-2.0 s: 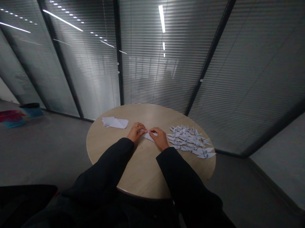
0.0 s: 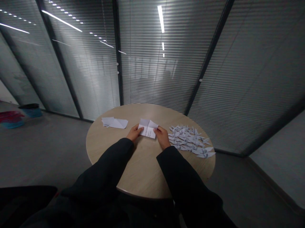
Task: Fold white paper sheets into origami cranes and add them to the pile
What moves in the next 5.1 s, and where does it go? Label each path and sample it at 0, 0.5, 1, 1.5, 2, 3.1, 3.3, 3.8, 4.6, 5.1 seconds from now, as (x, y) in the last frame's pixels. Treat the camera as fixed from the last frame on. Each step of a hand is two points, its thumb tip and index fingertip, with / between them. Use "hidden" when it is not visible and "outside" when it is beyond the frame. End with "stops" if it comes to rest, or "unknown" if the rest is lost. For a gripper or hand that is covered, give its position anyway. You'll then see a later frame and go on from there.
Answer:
white paper sheet: (148, 129) (146, 133) (148, 135) (148, 133) (148, 133) (146, 127) (149, 132) (151, 136) (146, 134) (144, 134)
left hand: (144, 128)/(145, 126) (143, 125)/(144, 128) (147, 131)/(147, 130) (145, 129)/(145, 129) (144, 128)/(145, 127) (142, 125)/(142, 128) (146, 131)/(146, 132) (152, 142)/(153, 128) (145, 126)/(145, 130) (143, 125)/(143, 130)

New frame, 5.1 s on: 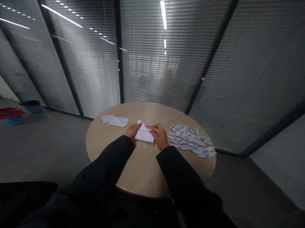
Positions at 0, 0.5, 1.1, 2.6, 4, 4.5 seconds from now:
right hand: (152, 130)/(146, 126) (150, 132)/(144, 129) (150, 133)/(143, 131) (148, 132)/(149, 135) stops

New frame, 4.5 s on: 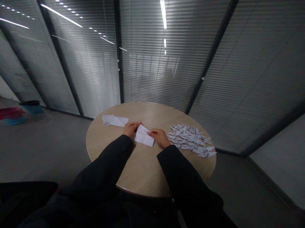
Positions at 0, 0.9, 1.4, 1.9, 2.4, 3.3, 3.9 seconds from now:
left hand: (141, 122)/(142, 125) (145, 124)/(144, 127) (144, 124)/(140, 129) (148, 130)/(144, 129) (147, 128)/(144, 130) (141, 122)/(143, 128) (144, 123)/(144, 128)

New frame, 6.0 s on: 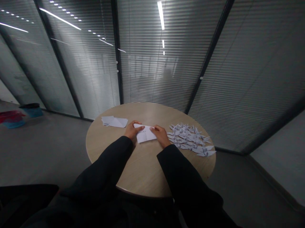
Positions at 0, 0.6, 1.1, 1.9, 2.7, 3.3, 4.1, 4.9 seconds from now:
white paper sheet: (146, 133) (148, 138) (149, 138) (151, 134) (150, 136) (143, 127) (146, 128) (147, 129)
left hand: (144, 127)/(140, 124) (148, 132)/(147, 133) (148, 132)/(147, 133) (147, 127)/(149, 128) (141, 121)/(143, 122) (143, 125)/(143, 129) (147, 131)/(148, 131) (149, 132)/(148, 132)
right hand: (151, 128)/(151, 130) (150, 130)/(150, 131) (151, 128)/(150, 130) (157, 123)/(155, 125) (154, 125)/(153, 127) (152, 129)/(147, 126) (149, 130)/(149, 130) (149, 131)/(154, 123)

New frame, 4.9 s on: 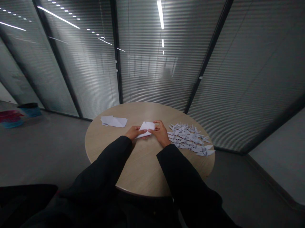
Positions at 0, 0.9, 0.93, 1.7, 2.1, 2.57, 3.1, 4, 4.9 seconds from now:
left hand: (148, 132)/(148, 132) (148, 133)/(147, 133) (148, 133)/(147, 133) (146, 130)/(143, 127) (142, 125)/(139, 123) (143, 125)/(142, 124) (138, 121)/(139, 121) (135, 118)/(134, 125) (143, 123)/(142, 125)
right hand: (148, 130)/(153, 123) (148, 130)/(153, 120) (148, 130)/(153, 121) (152, 127)/(156, 120) (149, 130)/(151, 125) (149, 130)/(149, 127) stops

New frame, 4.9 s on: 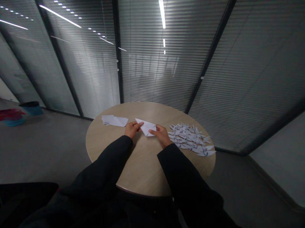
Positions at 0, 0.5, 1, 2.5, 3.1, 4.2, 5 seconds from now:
white paper sheet: (147, 127) (147, 128) (147, 127) (146, 134) (148, 140) stops
left hand: (144, 123)/(143, 125) (138, 118)/(139, 126) (147, 126)/(145, 126) (146, 125)/(146, 128) (151, 132)/(149, 135) (152, 136)/(151, 138) (152, 136)/(149, 139)
right hand: (148, 131)/(149, 127) (148, 131)/(149, 127) (149, 130)/(150, 127) (146, 132)/(147, 134) (150, 128)/(150, 130) (151, 126)/(150, 129) (151, 127)/(150, 126)

